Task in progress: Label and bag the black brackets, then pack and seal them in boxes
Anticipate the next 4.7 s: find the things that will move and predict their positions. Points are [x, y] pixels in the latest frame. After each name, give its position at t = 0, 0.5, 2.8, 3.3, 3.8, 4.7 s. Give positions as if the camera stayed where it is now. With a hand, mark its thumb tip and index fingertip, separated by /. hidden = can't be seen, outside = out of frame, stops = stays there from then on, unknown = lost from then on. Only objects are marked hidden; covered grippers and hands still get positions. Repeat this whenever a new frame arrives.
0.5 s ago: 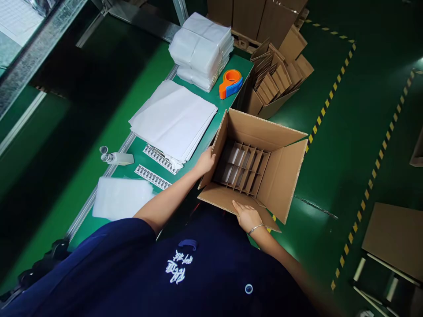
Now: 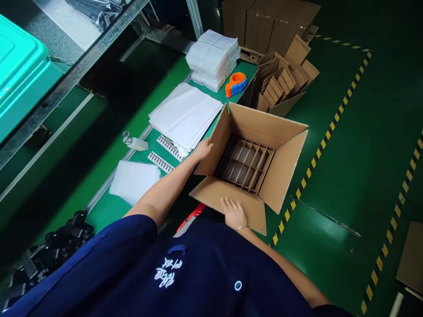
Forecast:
open cardboard box: [251, 166] [252, 159] hidden hidden hidden [156, 194]
black plastic bracket: hidden hidden hidden outside [38, 303] [121, 212]
left hand: [212, 144]/[214, 142] [222, 190]/[232, 181] [161, 212]/[165, 204] [99, 256]/[98, 246] [26, 311]/[7, 316] [106, 214]/[118, 206]

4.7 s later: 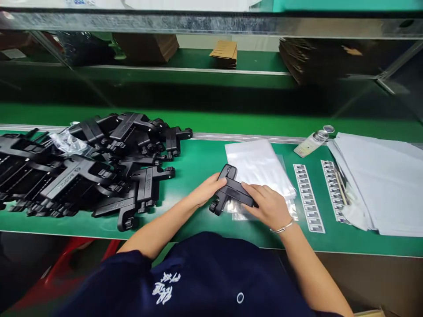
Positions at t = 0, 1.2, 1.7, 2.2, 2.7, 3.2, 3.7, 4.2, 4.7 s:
black plastic bracket: [231, 191] [228, 190] [237, 196] [238, 199] [226, 199] [230, 198] [233, 193] [237, 190] [228, 180]
left hand: [228, 179]/[231, 178] [209, 183]/[216, 177] [216, 202]/[222, 188] [216, 206]/[221, 189] [210, 188]/[217, 180] [219, 201]/[218, 181] [213, 182]/[220, 175] [213, 176]/[220, 174] [205, 163]/[216, 171]
right hand: [244, 207]/[241, 185] [252, 202]/[253, 188] [252, 202]/[253, 186] [251, 204]/[253, 189] [255, 209]/[253, 198] [266, 194]/[256, 198] [256, 195]/[253, 199] [258, 191]/[258, 198] [232, 205]/[236, 188]

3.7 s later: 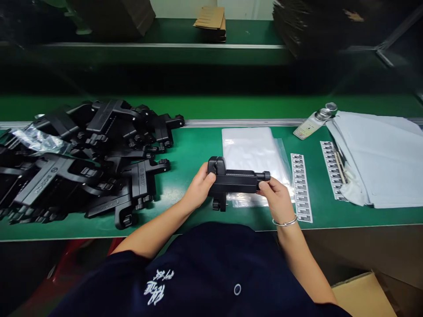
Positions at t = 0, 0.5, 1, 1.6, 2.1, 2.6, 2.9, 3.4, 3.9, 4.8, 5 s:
black plastic bracket: [235, 181] [238, 178] [228, 169] [245, 190] [257, 191] [246, 187] [230, 188] [213, 176] stops
strip of barcode labels: [301, 187] [301, 187] [301, 187] [301, 187] [301, 187] [301, 187] [301, 187] [301, 187] [306, 193] [311, 197] [295, 183]
small barcode sticker: hidden hidden hidden hidden hidden hidden hidden hidden hidden [317, 230] [332, 221]
left hand: [213, 171]/[219, 163] [213, 165]/[220, 162] [202, 152]/[214, 160] [239, 175]/[246, 162] [224, 207]/[230, 163] [220, 177]/[231, 175] [224, 169]/[232, 180] [208, 165]/[204, 155] [287, 222]/[289, 220] [304, 227]/[307, 219] [295, 233]/[309, 213]
right hand: [259, 182]/[256, 186] [261, 177]/[260, 184] [235, 194]/[237, 176] [257, 183]/[242, 181] [266, 207]/[276, 183] [265, 192]/[266, 188] [233, 207]/[244, 191] [309, 216]/[318, 219] [309, 221]/[317, 226] [323, 241]/[321, 239] [343, 230]/[336, 229]

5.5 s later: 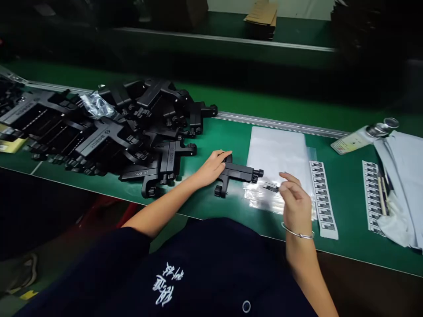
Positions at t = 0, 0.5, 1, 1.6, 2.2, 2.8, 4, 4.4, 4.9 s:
black plastic bracket: [235, 173] [235, 180] stops
small barcode sticker: [271, 188] [236, 180] [235, 181] [235, 181] [234, 181] [232, 180] [235, 181] stops
left hand: [222, 162]/[230, 152] [224, 174]/[231, 164] [224, 175]/[231, 164] [224, 175]/[231, 164] [224, 174]/[230, 163] [225, 189]/[231, 175] [225, 190]/[231, 175] [225, 190]/[231, 175] [225, 191]/[233, 183]
right hand: [281, 186]/[279, 190] [241, 175]/[243, 180] stops

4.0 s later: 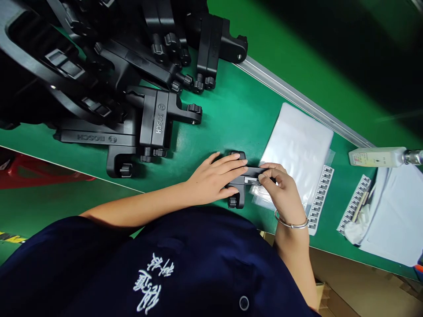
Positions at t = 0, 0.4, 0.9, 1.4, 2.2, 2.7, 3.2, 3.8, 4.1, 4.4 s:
black plastic bracket: [246, 176] [246, 177] [245, 177] [250, 177] [253, 176] [265, 178] [271, 184] [297, 209] [312, 224] [315, 230]
small barcode sticker: [251, 180] [251, 180] [251, 180] [253, 181] [259, 180] [264, 180] [272, 187] [304, 223] [318, 239] [321, 244]
left hand: [235, 187]/[247, 170] [235, 187]/[246, 170] [234, 189]/[245, 181] [233, 188]/[246, 182] [248, 186]/[257, 183] [247, 195]/[258, 185] [258, 190]/[266, 180] [293, 180]/[290, 177] [293, 180]/[286, 175] [293, 180]/[287, 175]
right hand: [259, 175]/[261, 183] [259, 175]/[260, 183] [258, 175]/[260, 182] [274, 170]/[269, 176] [269, 173]/[266, 179] unknown

